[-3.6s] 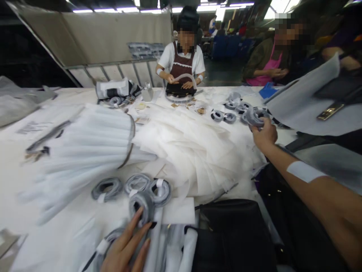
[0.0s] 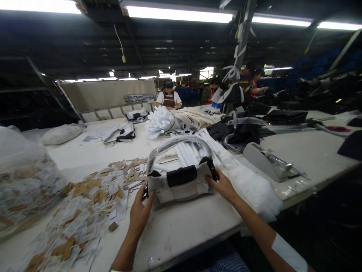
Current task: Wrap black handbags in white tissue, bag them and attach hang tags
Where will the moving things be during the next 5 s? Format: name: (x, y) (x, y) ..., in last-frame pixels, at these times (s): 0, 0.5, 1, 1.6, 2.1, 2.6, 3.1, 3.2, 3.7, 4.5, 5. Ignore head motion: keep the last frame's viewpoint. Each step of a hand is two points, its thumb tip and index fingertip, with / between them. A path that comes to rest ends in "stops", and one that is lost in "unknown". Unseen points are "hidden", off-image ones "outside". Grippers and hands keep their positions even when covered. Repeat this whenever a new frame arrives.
tissue-wrapped black handbag: (181, 182) (186, 185) (204, 223) stops
hang tag with string: hidden hidden hidden hidden (117, 192) (125, 190) (96, 168) (90, 177) (137, 209) (199, 207) (209, 196)
right hand: (207, 177)/(208, 167) (209, 175)/(210, 162) (218, 185)/(214, 178) (217, 190)/(215, 182) unknown

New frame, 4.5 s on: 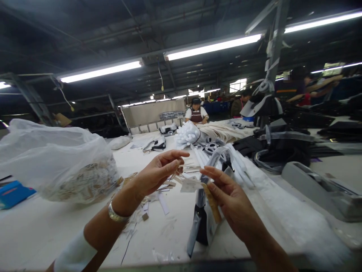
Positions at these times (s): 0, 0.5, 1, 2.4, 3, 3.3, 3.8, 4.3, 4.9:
hang tag with string: (208, 196) (218, 193) (226, 192) (234, 197) (233, 186) (232, 187) (222, 207) (228, 204) (239, 216)
left hand: (181, 162)/(189, 156) (203, 174)/(208, 174) (220, 185)/(221, 184) (229, 193)/(231, 186) (227, 176)/(223, 180) (220, 170)/(220, 169) (224, 162)/(230, 155) (228, 169)/(235, 162) (190, 181)/(192, 179)
right hand: (207, 182)/(204, 169) (217, 177)/(214, 161) (224, 172)/(224, 159) (234, 179)/(234, 162) (243, 185)/(248, 162) (237, 189)/(239, 170) (236, 205)/(232, 189) (225, 194)/(220, 190) (219, 190)/(218, 194)

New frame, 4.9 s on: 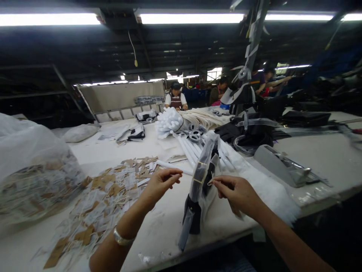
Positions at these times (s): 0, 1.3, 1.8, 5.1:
hang tag with string: (235, 206) (196, 213) (185, 205) hidden
left hand: (181, 176)/(183, 172) (193, 209)/(194, 194) (195, 206)/(194, 199) (219, 197)/(225, 191)
right hand: (213, 181)/(210, 185) (205, 214)/(193, 212) (194, 200)/(189, 186) (235, 193)/(227, 190)

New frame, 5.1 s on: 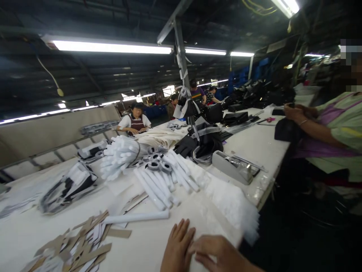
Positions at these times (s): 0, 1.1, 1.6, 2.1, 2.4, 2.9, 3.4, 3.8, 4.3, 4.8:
black handbag with gold clasp: (205, 147) (203, 140) (217, 126) (201, 128) (171, 178) outside outside outside (158, 263) (158, 263)
right hand: (198, 238)/(189, 236) (202, 114)/(203, 118) (211, 85)/(212, 92) (188, 69)/(187, 73) (151, 81)/(160, 92) (113, 232)/(111, 213) outside/(157, 257) outside/(154, 268) outside/(161, 267) (188, 267)/outside

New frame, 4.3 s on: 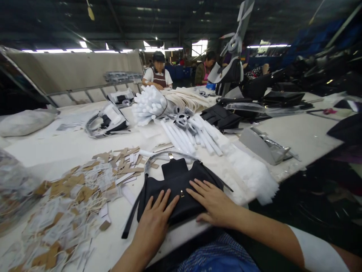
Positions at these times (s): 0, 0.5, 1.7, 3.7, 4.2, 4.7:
white tissue sheet: (150, 138) (150, 138) (150, 138) (151, 138) (152, 130) (144, 108)
left hand: (158, 221)/(179, 200) (164, 215)/(185, 200) (182, 221)/(195, 211) unknown
right hand: (199, 224)/(187, 193) (208, 200)/(190, 197) (192, 208)/(189, 207) (158, 136)/(158, 132) (159, 125)/(160, 122) (172, 105)/(169, 103)

